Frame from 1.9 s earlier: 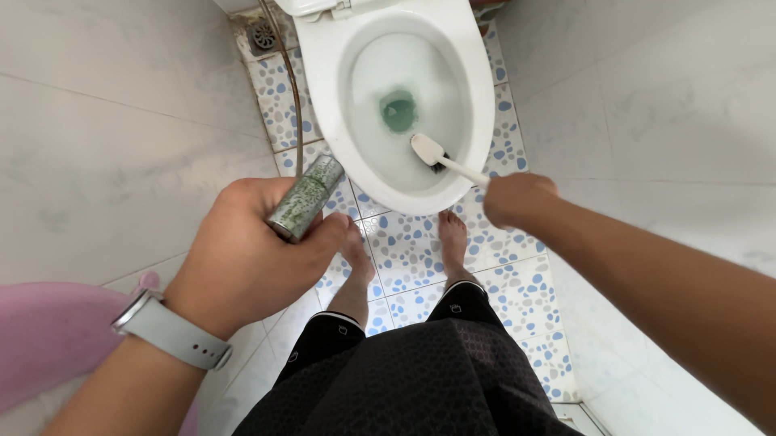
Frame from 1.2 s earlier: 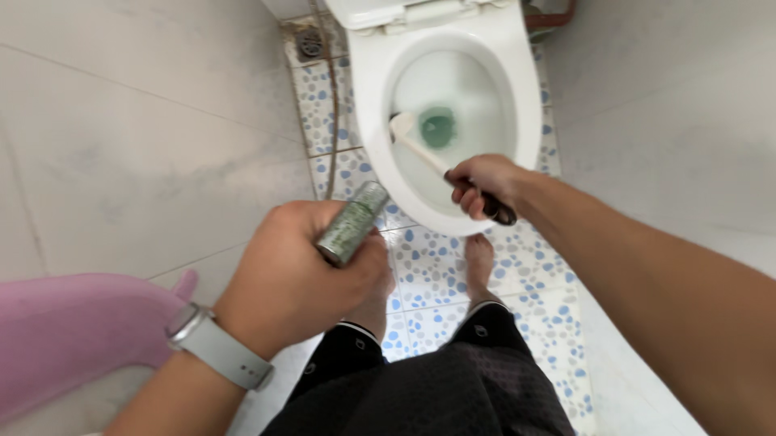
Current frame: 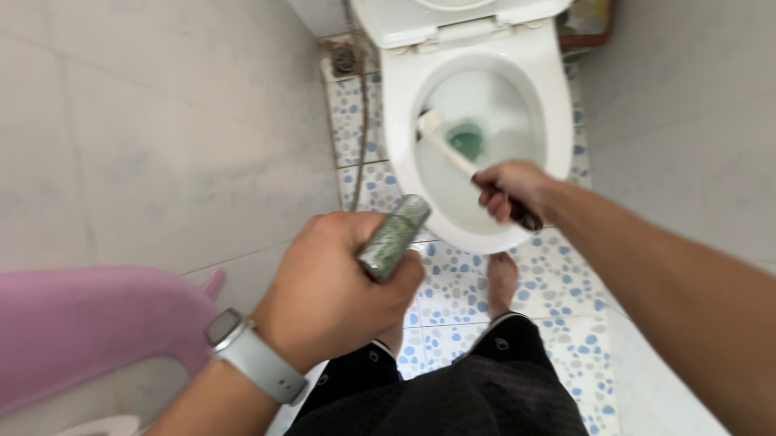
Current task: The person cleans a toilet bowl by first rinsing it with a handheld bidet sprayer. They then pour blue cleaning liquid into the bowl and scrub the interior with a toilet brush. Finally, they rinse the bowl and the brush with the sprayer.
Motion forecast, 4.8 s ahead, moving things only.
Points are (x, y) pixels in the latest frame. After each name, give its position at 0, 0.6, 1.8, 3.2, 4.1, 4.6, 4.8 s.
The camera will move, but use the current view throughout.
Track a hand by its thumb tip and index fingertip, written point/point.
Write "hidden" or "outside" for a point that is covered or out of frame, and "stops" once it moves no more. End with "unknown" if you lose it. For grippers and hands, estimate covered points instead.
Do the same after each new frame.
metal handheld bidet sprayer: (393, 240) (396, 237) (392, 242) (372, 232) (354, 230) (359, 232) (354, 227)
white toilet brush with dark handle: (469, 170) (468, 171) (468, 169) (474, 150) (521, 228) (474, 156) (500, 197)
left hand: (413, 263)/(388, 282) (417, 260)/(395, 285) (410, 262)/(398, 274) (394, 251)/(376, 271) (381, 247)/(370, 268) stops
right hand: (479, 181)/(484, 197) (478, 180)/(485, 195) (479, 178)/(489, 197) (485, 154)/(495, 171) (527, 225)/(541, 248) (488, 161)/(499, 175) (508, 200)/(522, 215)

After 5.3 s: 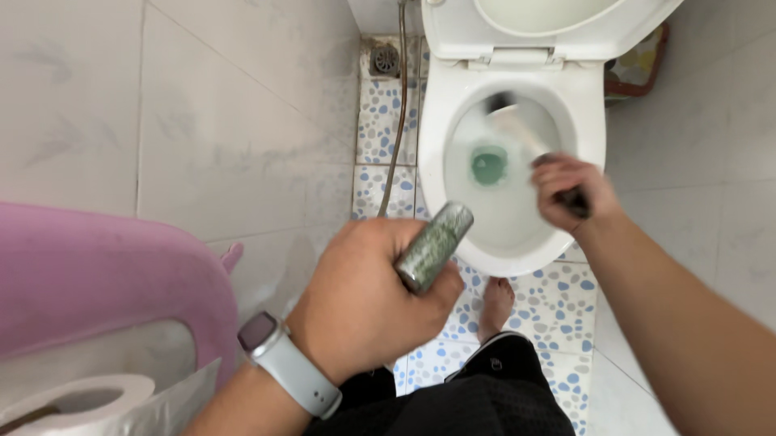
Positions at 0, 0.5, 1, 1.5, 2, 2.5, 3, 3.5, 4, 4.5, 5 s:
metal handheld bidet sprayer: (433, 248) (431, 245) (450, 242) (438, 233) (430, 271) (393, 287) (415, 264) (426, 211) (483, 209) (489, 196) (484, 192)
white toilet brush with dark handle: (536, 150) (534, 154) (528, 186) (543, 208) (562, 233) (552, 292) (584, 303) (596, 319) (587, 292) (598, 301) (604, 304)
left hand: (453, 270)/(423, 287) (454, 269)/(425, 284) (480, 269)/(468, 279) (483, 267)/(448, 293) (475, 300)/(439, 324) (422, 326)/(398, 326) (434, 313)/(404, 308) (432, 256)/(417, 247) (481, 254)/(465, 238) (480, 230)/(470, 226) (477, 227)/(464, 220)
right hand: (553, 154)/(552, 160) (552, 160)/(543, 163) (539, 191)/(546, 208) (556, 229)/(547, 235) (570, 259)/(561, 257) (553, 328)/(548, 317) (592, 347)/(575, 330) (606, 352)/(588, 339) (602, 312)/(590, 330) (626, 319)/(605, 325) (626, 322)/(616, 338)

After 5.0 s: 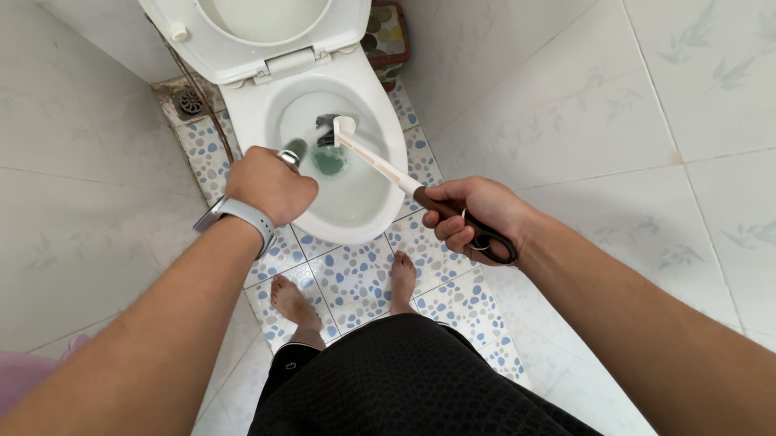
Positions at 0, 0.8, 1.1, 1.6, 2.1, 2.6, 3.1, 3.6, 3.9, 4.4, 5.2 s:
metal handheld bidet sprayer: (290, 156) (297, 157) (290, 157) (298, 176) (331, 204) (305, 180) (320, 179) (314, 173) (315, 175) (327, 173) (314, 169)
white toilet brush with dark handle: (410, 185) (414, 193) (416, 192) (412, 191) (402, 197) (409, 202) (411, 206) (416, 204) (411, 206) (415, 209) (421, 214)
left hand: (300, 186)/(293, 188) (305, 188)/(294, 193) (298, 188)/(289, 192) (318, 215)/(302, 211) (322, 238)/(320, 222) (326, 195)/(306, 204) (340, 211)/(331, 204) (336, 188)/(324, 202) (329, 210)/(328, 192) (336, 193)/(336, 193) (321, 157)/(323, 195)
right hand: (432, 190)/(431, 204) (434, 195)/(437, 210) (438, 195)/(438, 210) (431, 197)/(430, 214) (413, 209)/(413, 217) (417, 215)/(419, 227) (422, 218)/(416, 227) (427, 218)/(420, 226) (424, 219)/(417, 228) (427, 220)/(420, 232) (433, 228)/(429, 239)

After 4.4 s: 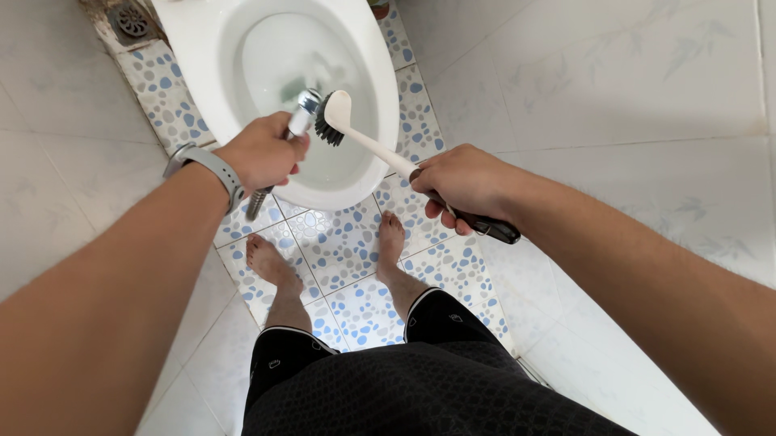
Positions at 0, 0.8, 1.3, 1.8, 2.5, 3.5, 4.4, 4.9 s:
metal handheld bidet sprayer: (299, 121) (284, 115) (272, 123) (250, 115) (234, 111) (231, 99) (226, 104) (225, 86)
white toilet brush with dark handle: (406, 168) (413, 174) (354, 199) (380, 158) (337, 183) (322, 142) (310, 85) (343, 179)
left hand: (312, 146)/(311, 147) (291, 100)/(295, 148) (295, 184)/(280, 156) (270, 178)/(259, 151) (255, 174)/(244, 150) (239, 163)/(233, 136) (250, 168)/(237, 144) (251, 148)/(232, 127)
right hand: (420, 182)/(411, 194) (427, 191)/(421, 203) (365, 214)/(384, 220) (393, 174)/(403, 175) (349, 192)/(362, 200) (323, 131)/(337, 138) (313, 85)/(319, 94) (356, 187)/(366, 188)

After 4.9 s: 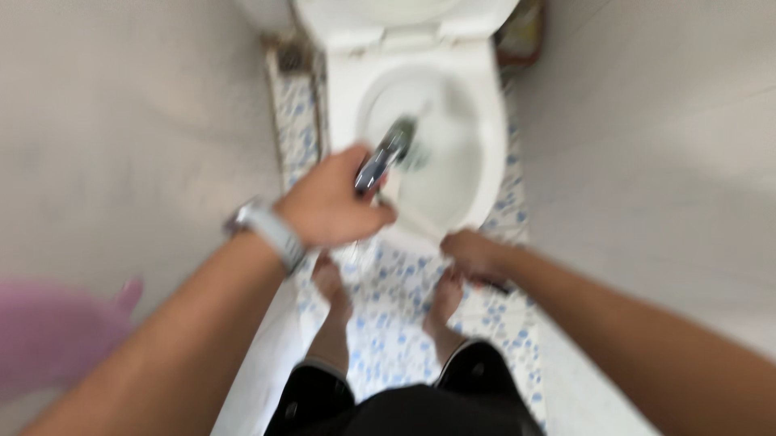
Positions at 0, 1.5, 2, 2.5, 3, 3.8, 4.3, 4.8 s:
metal handheld bidet sprayer: (386, 155) (388, 145) (385, 150) (372, 154) (369, 160) (353, 158) stops
white toilet brush with dark handle: (439, 239) (487, 208) (455, 250) (458, 253) (489, 220) (476, 232) (454, 135) (452, 234)
left hand: (390, 211)/(377, 187) (396, 200)/(384, 177) (395, 204)/(381, 182) (388, 198)/(375, 176) (385, 205)/(372, 186) (373, 205)/(359, 185) stops
right hand: (450, 250)/(457, 253) (498, 242)/(500, 240) (464, 281)/(462, 266) (473, 284)/(466, 275) (491, 269)/(501, 245) (479, 249)/(490, 243) (460, 146)/(464, 155) (457, 260)/(467, 259)

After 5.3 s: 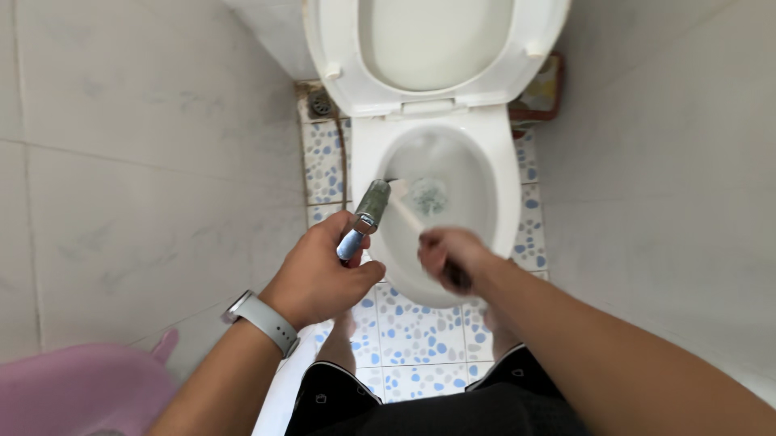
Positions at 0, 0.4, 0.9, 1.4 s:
white toilet brush with dark handle: (423, 233) (427, 250) (454, 199) (430, 195)
right hand: (427, 234)/(430, 247) (432, 245)/(439, 257) (460, 203)/(465, 209) (452, 195)/(456, 201)

